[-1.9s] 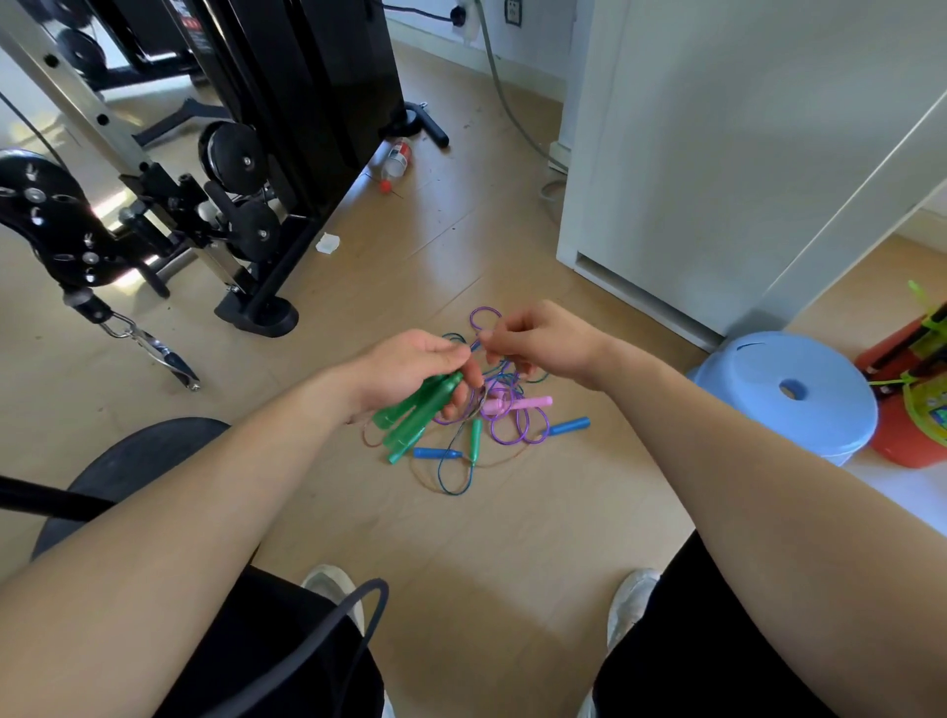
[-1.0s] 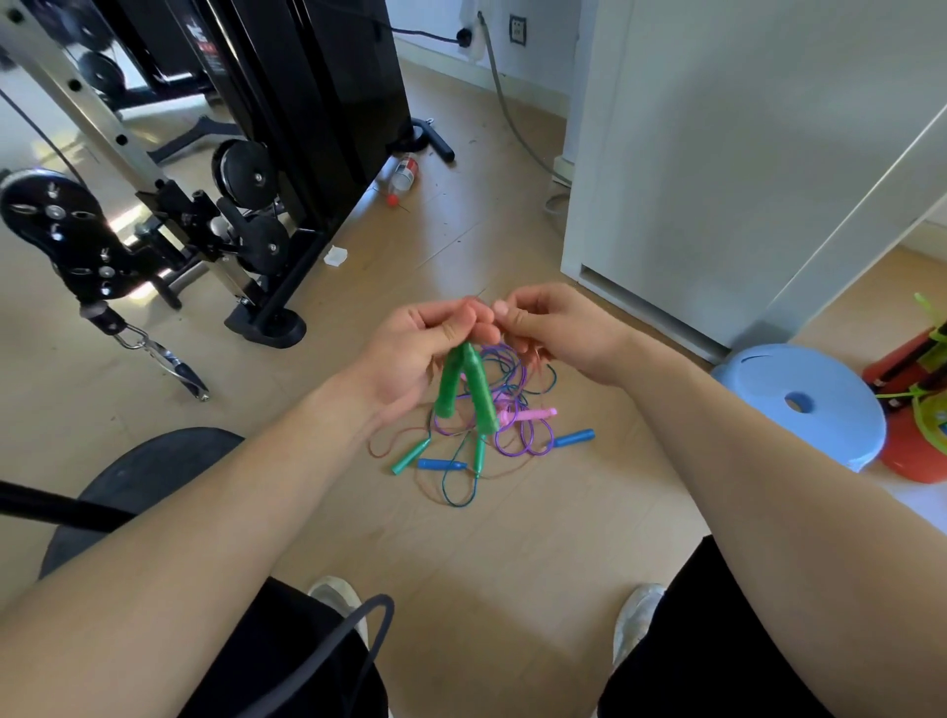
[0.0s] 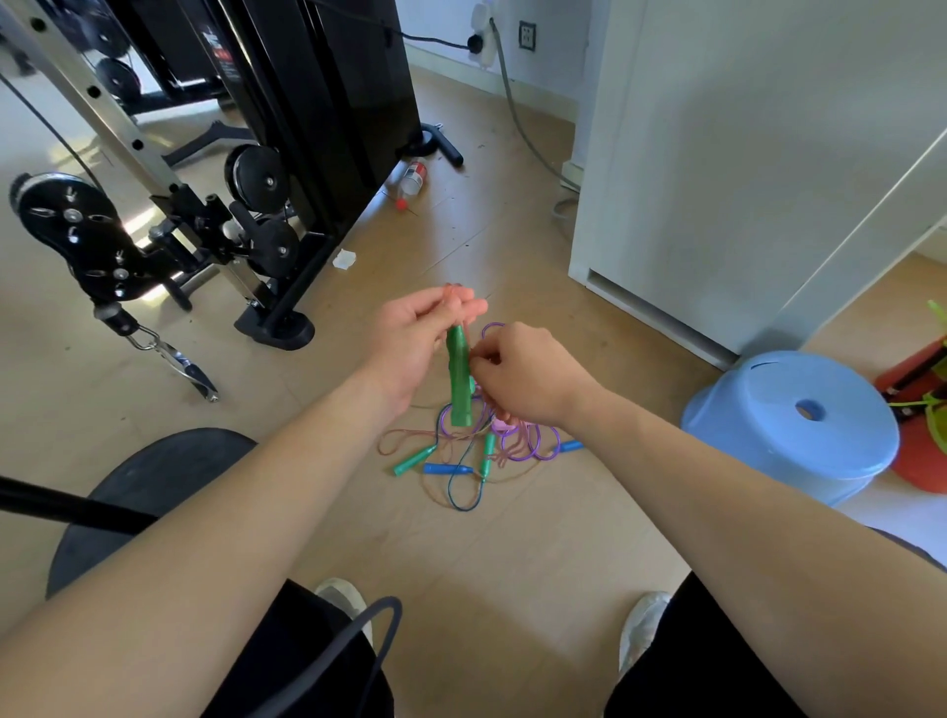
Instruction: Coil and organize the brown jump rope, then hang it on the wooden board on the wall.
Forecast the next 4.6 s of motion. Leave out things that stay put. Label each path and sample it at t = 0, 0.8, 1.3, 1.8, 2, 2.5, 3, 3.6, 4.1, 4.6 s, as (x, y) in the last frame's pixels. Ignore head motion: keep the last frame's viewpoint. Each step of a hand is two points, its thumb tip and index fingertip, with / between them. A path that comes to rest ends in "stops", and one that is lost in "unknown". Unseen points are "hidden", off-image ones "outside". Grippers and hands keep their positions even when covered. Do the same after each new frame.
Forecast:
brown jump rope with green handles: (459, 370) (466, 364) (489, 368) (472, 379) (476, 386) (477, 384) (468, 414) (467, 391) (485, 355) (467, 329)
left hand: (458, 300)/(471, 297) (471, 335)/(462, 316) (468, 328)/(484, 299) (465, 333)/(481, 305) (464, 348)/(478, 318) (460, 358)/(464, 327) (464, 391)/(476, 357) (464, 365)/(472, 335) (456, 332)/(441, 312) (454, 314)/(423, 292)
right hand: (495, 360)/(494, 388) (465, 390)/(436, 384) (477, 338)/(468, 354) (461, 346)/(463, 378) (461, 366)/(519, 379) (479, 349)/(506, 376) (478, 399)/(498, 399) (491, 372)/(493, 391) (455, 381)/(450, 385) (448, 429)/(437, 392)

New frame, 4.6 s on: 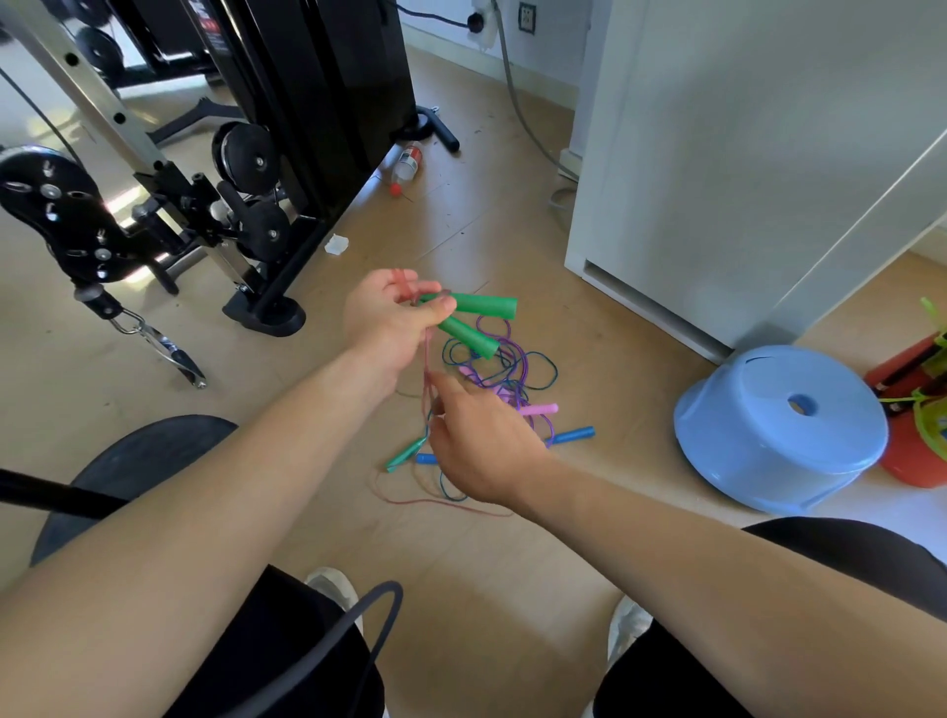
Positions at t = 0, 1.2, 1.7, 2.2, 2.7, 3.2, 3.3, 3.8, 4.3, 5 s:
brown jump rope with green handles: (465, 318) (453, 399) (462, 358) (484, 352) (469, 320) (466, 403) (464, 397) (478, 351) (485, 348) (475, 401)
left hand: (451, 303)/(420, 279) (452, 394)/(466, 345) (465, 344)/(445, 307) (469, 331)/(451, 317) (449, 313)/(429, 292) (454, 387)/(466, 347) (455, 384)/(467, 343) (457, 326)/(443, 303) (466, 324)/(441, 305) (458, 386)/(471, 345)
right hand: (444, 420)/(432, 382) (474, 374)/(491, 386) (477, 371)/(467, 393) (465, 373)/(459, 369) (445, 409)/(439, 411) (485, 354)/(519, 379) (492, 352)/(492, 382) (467, 383)/(453, 394) (461, 382)/(460, 384) (489, 375)/(538, 389)

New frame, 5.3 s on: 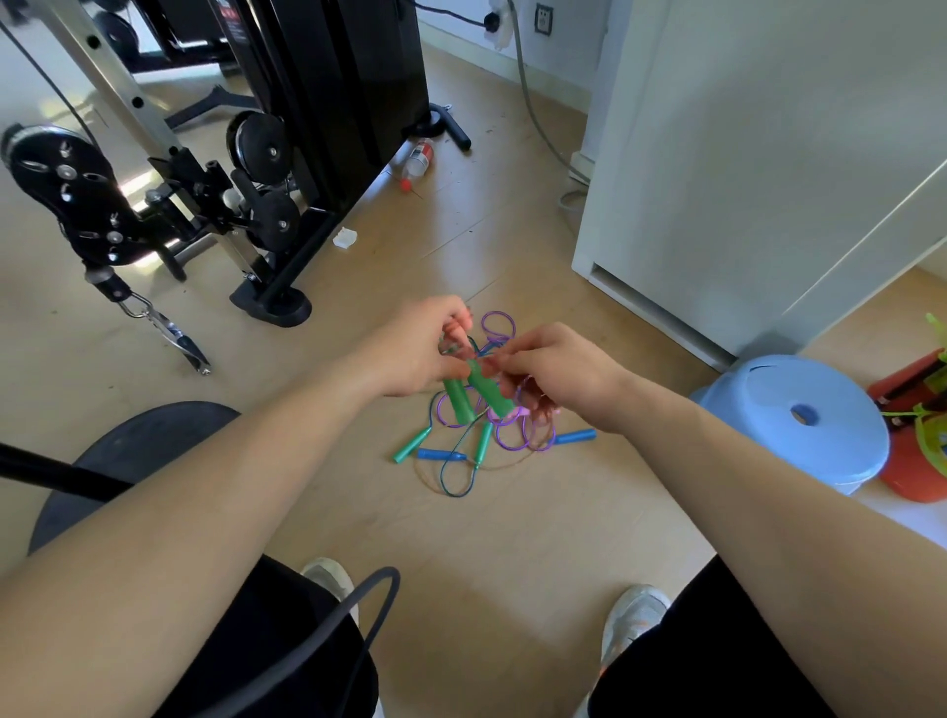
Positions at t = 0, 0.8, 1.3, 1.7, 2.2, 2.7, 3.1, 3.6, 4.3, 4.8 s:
brown jump rope with green handles: (473, 385) (492, 347) (480, 325) (474, 382) (497, 344) (480, 332) (475, 387) (468, 332) (475, 325) (456, 344)
left hand: (464, 373)/(469, 333) (482, 334)/(451, 320) (463, 312)/(448, 287) (470, 365)/(468, 322) (475, 322)/(450, 306) (469, 312)/(437, 292) (471, 371)/(471, 325) (469, 317)/(445, 291) (463, 316)/(440, 282) (473, 335)/(441, 295)
right hand: (506, 365)/(489, 380) (481, 369)/(470, 359) (487, 383)/(500, 413) (497, 340)/(496, 374) (479, 360)/(476, 353) (472, 382)/(476, 399) (496, 350)/(518, 376) (482, 349)/(467, 361) (487, 367)/(519, 402) (489, 348)/(468, 358)

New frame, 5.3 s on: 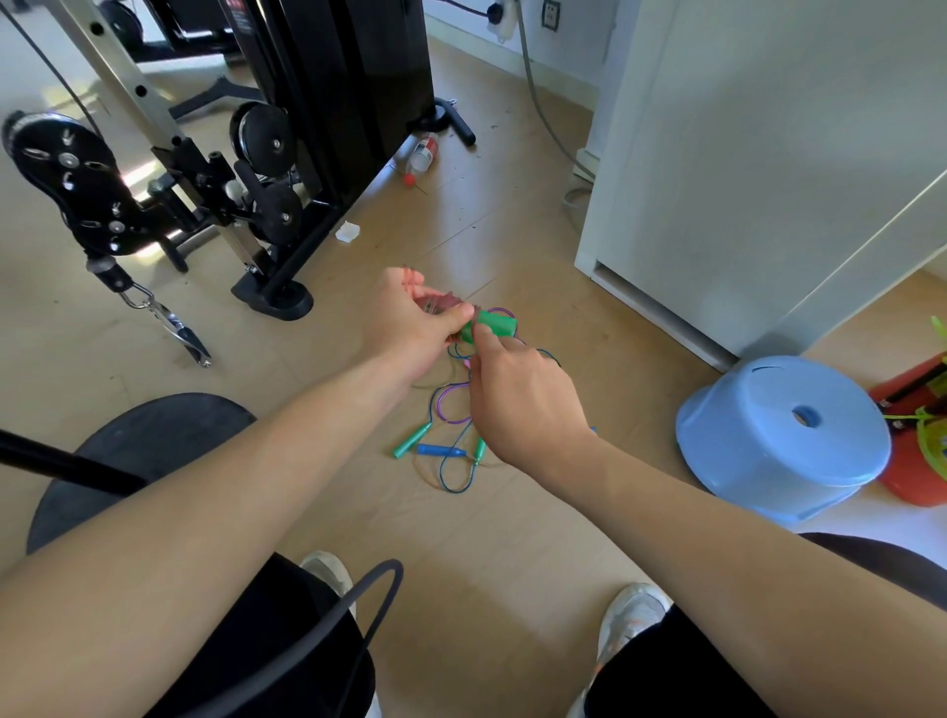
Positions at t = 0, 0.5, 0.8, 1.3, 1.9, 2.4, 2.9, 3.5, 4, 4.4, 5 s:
brown jump rope with green handles: (479, 318) (482, 313) (465, 322) (469, 321) (465, 322) (468, 330) (475, 350) (453, 389) (466, 376) (502, 361) (494, 359)
left hand: (470, 306)/(423, 278) (478, 291)/(415, 276) (468, 293)/(414, 269) (464, 295)/(428, 275) (466, 297)/(442, 277) (473, 303)/(455, 283) (480, 340)/(486, 287) (464, 409)/(494, 354) (473, 385)/(487, 326) (520, 371)/(506, 313) (473, 301)/(499, 287)
right hand: (483, 362)/(476, 335) (487, 349)/(473, 344) (489, 330)/(476, 327) (501, 330)/(491, 322) (483, 328)/(483, 334) (491, 337)/(488, 353) (501, 350)/(507, 360) (533, 392)/(497, 408) (503, 337)/(490, 358) (529, 302)/(513, 320) (517, 297)/(474, 308)

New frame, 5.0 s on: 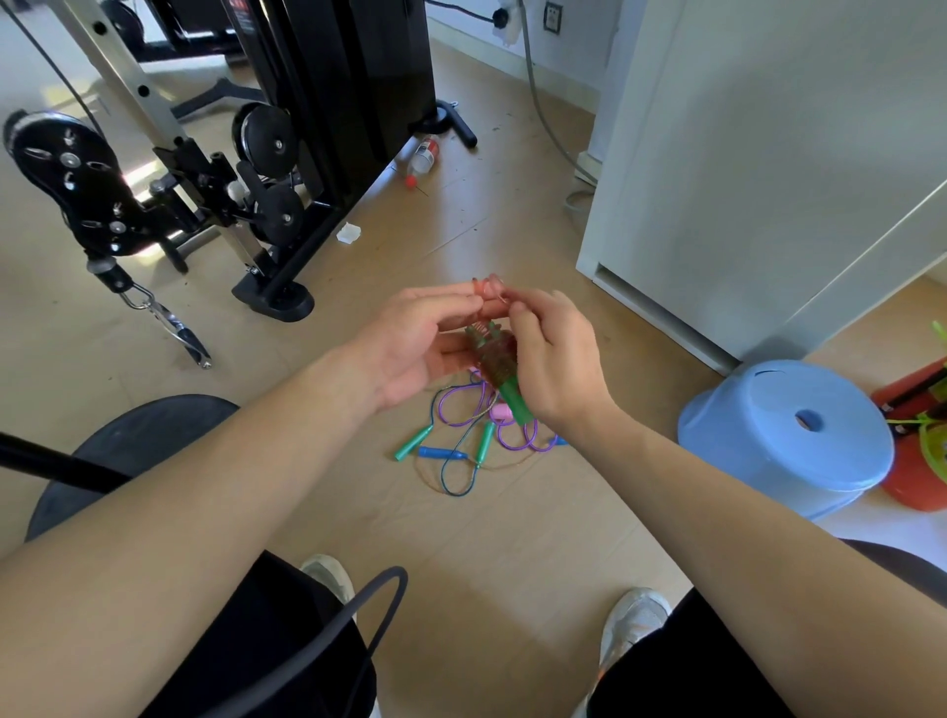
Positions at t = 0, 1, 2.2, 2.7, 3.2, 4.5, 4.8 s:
brown jump rope with green handles: (500, 363) (510, 363) (517, 390) (526, 386) (531, 382) (487, 347) (474, 340)
left hand: (480, 304)/(506, 290) (486, 313)/(507, 296) (500, 336)/(484, 328) (516, 341)/(496, 332) (513, 332)/(497, 330) (492, 293)/(473, 291) (471, 291)/(452, 291)
right hand: (524, 300)/(481, 312) (522, 290)/(510, 277) (509, 315)/(500, 325) (513, 308)/(513, 324) (470, 370)/(478, 332) (468, 366)/(482, 387) (466, 345)/(489, 387)

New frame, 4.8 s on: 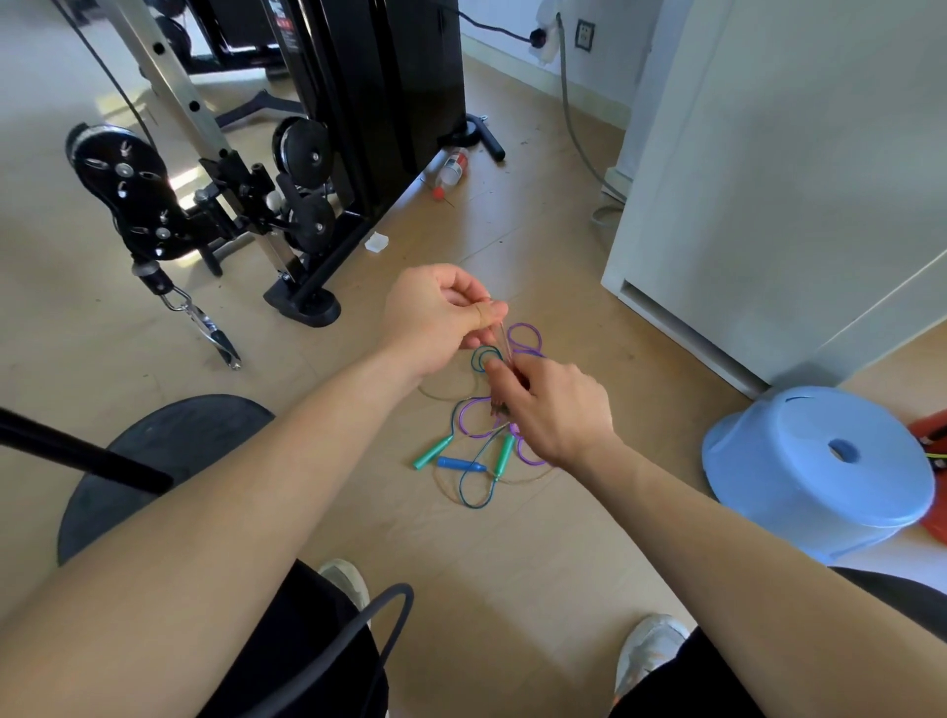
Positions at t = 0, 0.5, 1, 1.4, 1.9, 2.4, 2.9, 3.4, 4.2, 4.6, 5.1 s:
brown jump rope with green handles: (505, 358) (498, 352) (539, 188) outside hidden hidden hidden outside outside outside outside
left hand: (504, 311)/(485, 309) (501, 308)/(487, 308) (529, 165)/(522, 168) outside unknown
right hand: (496, 363)/(518, 405) (489, 376)/(512, 402) (552, 213)/(549, 232) outside unknown

